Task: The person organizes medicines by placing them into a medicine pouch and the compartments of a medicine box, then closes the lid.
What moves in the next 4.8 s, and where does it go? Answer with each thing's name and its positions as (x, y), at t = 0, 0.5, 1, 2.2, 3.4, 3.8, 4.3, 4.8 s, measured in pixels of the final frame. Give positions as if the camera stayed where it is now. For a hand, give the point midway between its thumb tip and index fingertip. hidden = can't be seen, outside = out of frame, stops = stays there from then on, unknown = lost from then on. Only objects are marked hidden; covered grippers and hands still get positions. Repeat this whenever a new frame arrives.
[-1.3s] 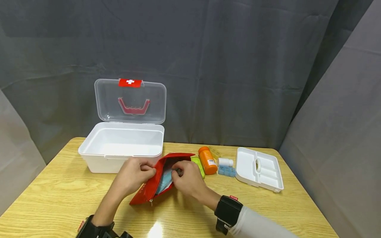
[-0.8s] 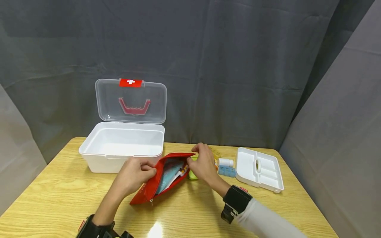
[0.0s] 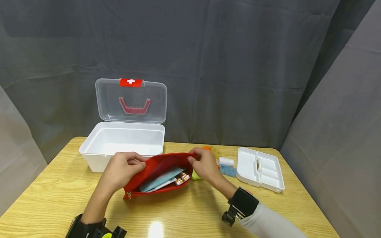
red zippered pouch: (160, 175) (161, 175) (183, 176) (190, 175) (205, 174) (204, 173) (191, 175) (192, 175)
light blue face mask: (161, 180) (161, 179) (181, 174) (192, 172) (208, 167) (212, 169) hidden hidden
left hand: (152, 163) (149, 160) (155, 163) (169, 163) (180, 163) (179, 164) (174, 162) (172, 161)
right hand: (193, 156) (199, 160) (220, 162) (217, 152) (179, 169) (182, 171) (202, 170) (209, 173)

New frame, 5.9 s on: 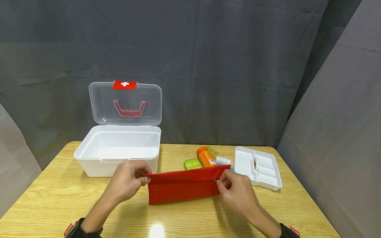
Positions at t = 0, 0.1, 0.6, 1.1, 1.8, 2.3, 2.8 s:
left hand: (156, 177) (154, 178) (153, 180) (155, 177) (157, 185) (159, 188) unknown
right hand: (224, 182) (229, 182) (235, 182) (229, 179) (223, 183) (222, 185) unknown

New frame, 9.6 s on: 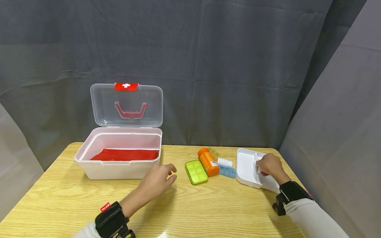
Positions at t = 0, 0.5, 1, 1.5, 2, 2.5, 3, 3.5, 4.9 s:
white compartment tray: (257, 169) (258, 169) (246, 167) (216, 178) (201, 199) (198, 209) (195, 208) stops
left hand: (181, 173) (178, 175) (178, 175) (182, 169) (181, 177) (181, 186) (178, 185) (178, 185) (192, 170)
right hand: (264, 165) (264, 163) (251, 158) (223, 167) (203, 185) (200, 197) (197, 197) (214, 179) (217, 185)

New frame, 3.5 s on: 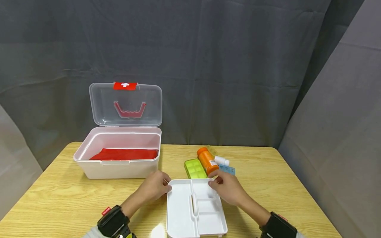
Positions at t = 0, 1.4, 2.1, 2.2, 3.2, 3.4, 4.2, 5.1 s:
green pill box: (195, 169) (195, 169) (199, 168) (199, 168) (194, 164) (192, 161) (185, 174) (179, 191)
left hand: (177, 185) (192, 169) (200, 167) (199, 167) (196, 157) (194, 153) (191, 164) (183, 180)

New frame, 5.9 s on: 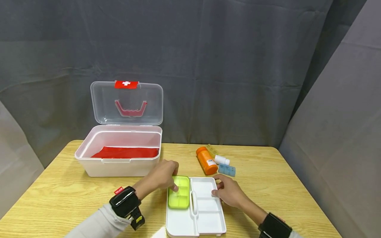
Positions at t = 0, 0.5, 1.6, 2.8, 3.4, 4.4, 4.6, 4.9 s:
left hand: (182, 182) (181, 185) (178, 182) (174, 184) stops
right hand: (217, 184) (217, 183) (213, 182) (214, 181) (215, 181) (210, 155) stops

